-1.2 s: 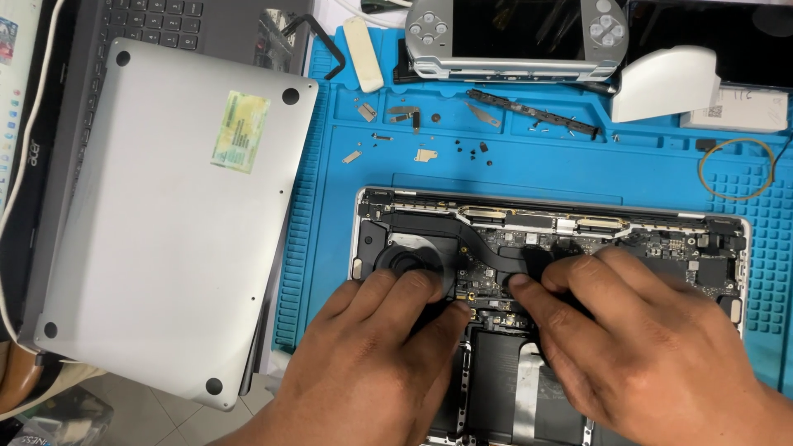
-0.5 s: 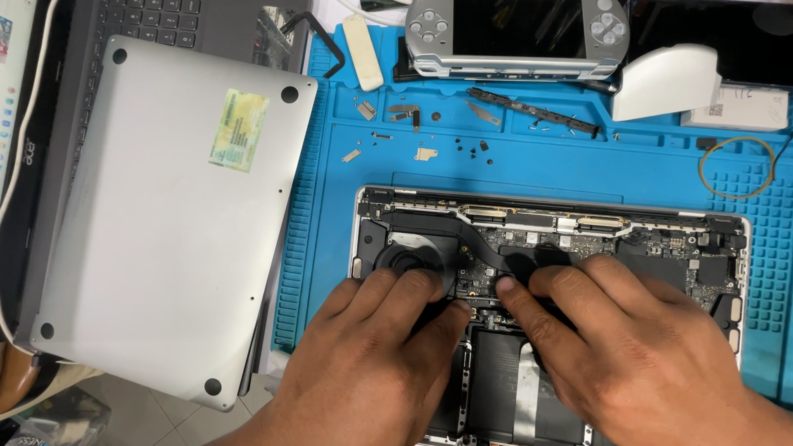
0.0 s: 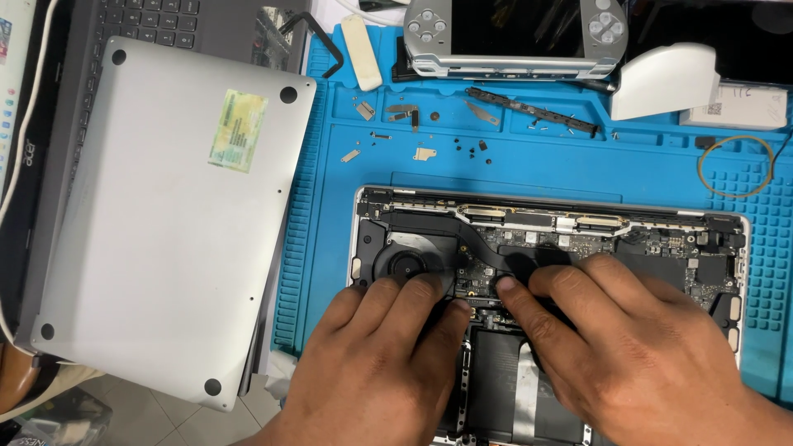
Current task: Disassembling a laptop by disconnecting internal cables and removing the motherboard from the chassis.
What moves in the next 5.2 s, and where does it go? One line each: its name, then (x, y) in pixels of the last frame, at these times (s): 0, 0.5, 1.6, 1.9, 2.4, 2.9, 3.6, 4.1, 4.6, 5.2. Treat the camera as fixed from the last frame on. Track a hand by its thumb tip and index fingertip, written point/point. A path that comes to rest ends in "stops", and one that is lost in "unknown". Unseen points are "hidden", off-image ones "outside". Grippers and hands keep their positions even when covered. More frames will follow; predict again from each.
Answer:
thin metal pry tool: (484, 299) (485, 300) (489, 306) (516, 351) (526, 329) stops
left hand: (449, 335)/(460, 304) (449, 332)/(459, 306) (460, 333)/(461, 307) (452, 330)/(462, 303) (451, 327)/(460, 302) (451, 341)/(452, 319) (465, 334)/(460, 300) (471, 335)/(461, 300) (464, 342)/(464, 297) (465, 345)/(467, 304)
right hand: (533, 310)/(510, 277) (539, 316)/(510, 278) (520, 325)/(512, 283) (526, 324)/(513, 270) (535, 306)/(524, 243) stops

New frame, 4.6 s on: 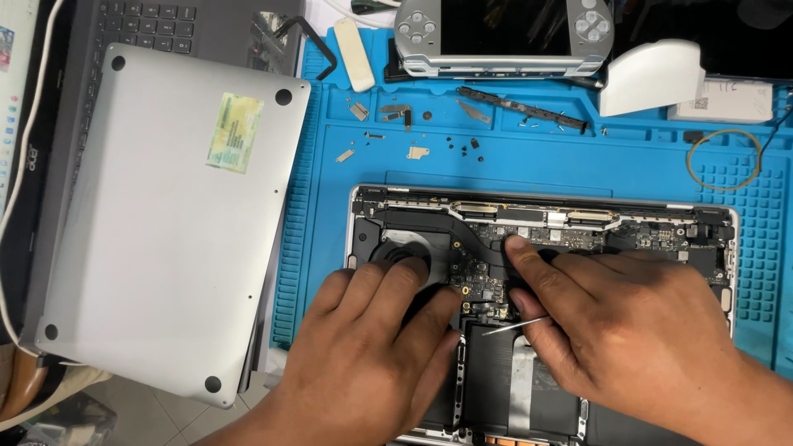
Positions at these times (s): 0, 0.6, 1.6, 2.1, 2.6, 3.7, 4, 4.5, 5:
thin metal pry tool: (514, 326) (513, 325) (597, 268) (573, 270) (553, 277) (568, 298) (563, 267) hidden hidden
left hand: (456, 335)/(455, 291) (456, 337)/(457, 297) (454, 334)/(452, 282) (451, 336)/(455, 282) (438, 300)/(433, 245) (433, 316)/(433, 263) (428, 311)/(429, 255) (471, 281)/(484, 227) (470, 279)/(482, 228)
right hand: (522, 299)/(514, 241) (522, 299)/(514, 242) (627, 255)/(592, 207) (556, 289)/(564, 233) (545, 288)/(554, 245) (565, 291)/(564, 258) (582, 284)/(561, 227) (588, 245)/(555, 206) (564, 243)/(549, 237)

